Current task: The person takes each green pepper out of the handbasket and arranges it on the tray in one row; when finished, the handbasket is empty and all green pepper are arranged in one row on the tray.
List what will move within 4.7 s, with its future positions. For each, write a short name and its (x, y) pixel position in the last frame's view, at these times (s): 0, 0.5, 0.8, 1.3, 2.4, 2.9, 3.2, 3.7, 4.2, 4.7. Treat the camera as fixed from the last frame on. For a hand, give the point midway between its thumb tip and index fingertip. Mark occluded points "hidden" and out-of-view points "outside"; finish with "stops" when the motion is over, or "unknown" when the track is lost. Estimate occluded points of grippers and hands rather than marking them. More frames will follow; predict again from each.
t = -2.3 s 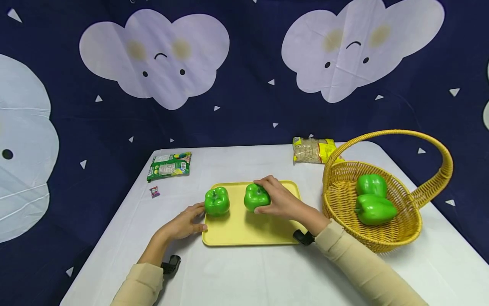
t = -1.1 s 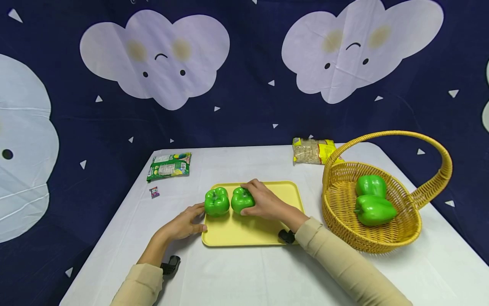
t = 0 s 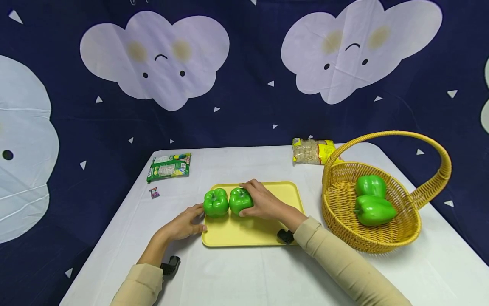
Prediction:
right hand: (240, 199) (244, 196) (251, 193) (264, 188) (311, 185) (331, 189) (339, 190) (349, 192) (356, 189) (357, 187)

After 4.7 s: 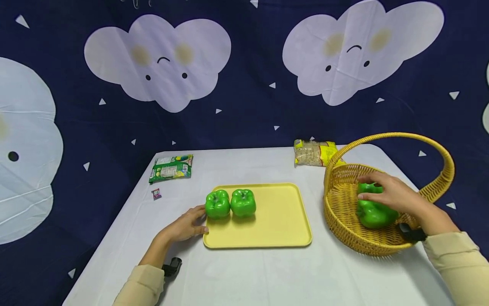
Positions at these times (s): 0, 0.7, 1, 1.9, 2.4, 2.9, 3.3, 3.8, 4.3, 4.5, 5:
green bell pepper: (377, 212) (377, 212) (378, 215) (366, 211) (359, 207) (360, 208) (360, 209) (356, 199) (356, 192) (356, 190) (349, 190)
right hand: (359, 189) (358, 199) (358, 205) (349, 204) (345, 200) (345, 203) (346, 202) (350, 193) (354, 186) (355, 186) (350, 187)

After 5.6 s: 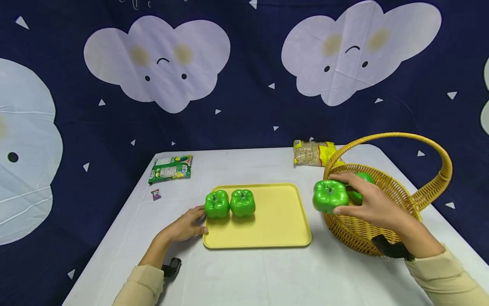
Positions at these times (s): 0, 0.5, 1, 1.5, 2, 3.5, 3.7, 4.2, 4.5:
green bell pepper: (331, 196) (311, 203) (293, 204) (281, 203) (272, 202) (268, 202) stops
right hand: (333, 196) (313, 202) (295, 203) (283, 201) (274, 199) (270, 198) (270, 197) (273, 196) (280, 194)

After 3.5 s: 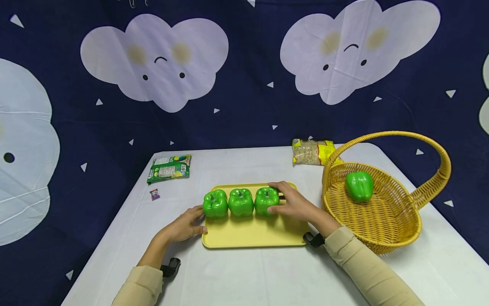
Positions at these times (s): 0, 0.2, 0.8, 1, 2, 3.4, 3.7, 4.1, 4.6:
right hand: (269, 197) (269, 197) (272, 195) (279, 193) (316, 185) (350, 169) (351, 169) stops

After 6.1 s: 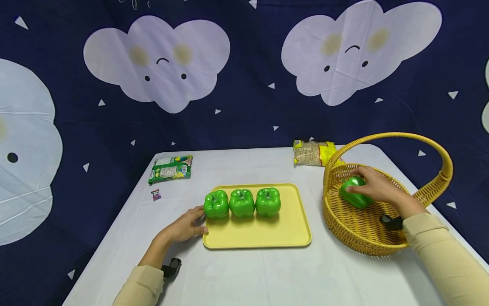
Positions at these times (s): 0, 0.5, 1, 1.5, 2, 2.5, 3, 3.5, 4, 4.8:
green bell pepper: (356, 192) (356, 192) (355, 192) (353, 191) (353, 186) (355, 184) (356, 185) (353, 189) (345, 198) (318, 208)
right hand: (349, 182) (350, 184) (346, 186) (345, 184) (347, 179) (353, 177) (356, 179) (355, 186) (346, 197) (318, 208)

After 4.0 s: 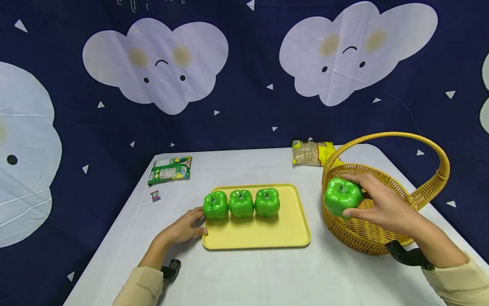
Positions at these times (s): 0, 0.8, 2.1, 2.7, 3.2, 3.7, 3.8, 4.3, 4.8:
green bell pepper: (343, 197) (317, 208) (293, 200) stops
right hand: (344, 196) (317, 208) (296, 198) stops

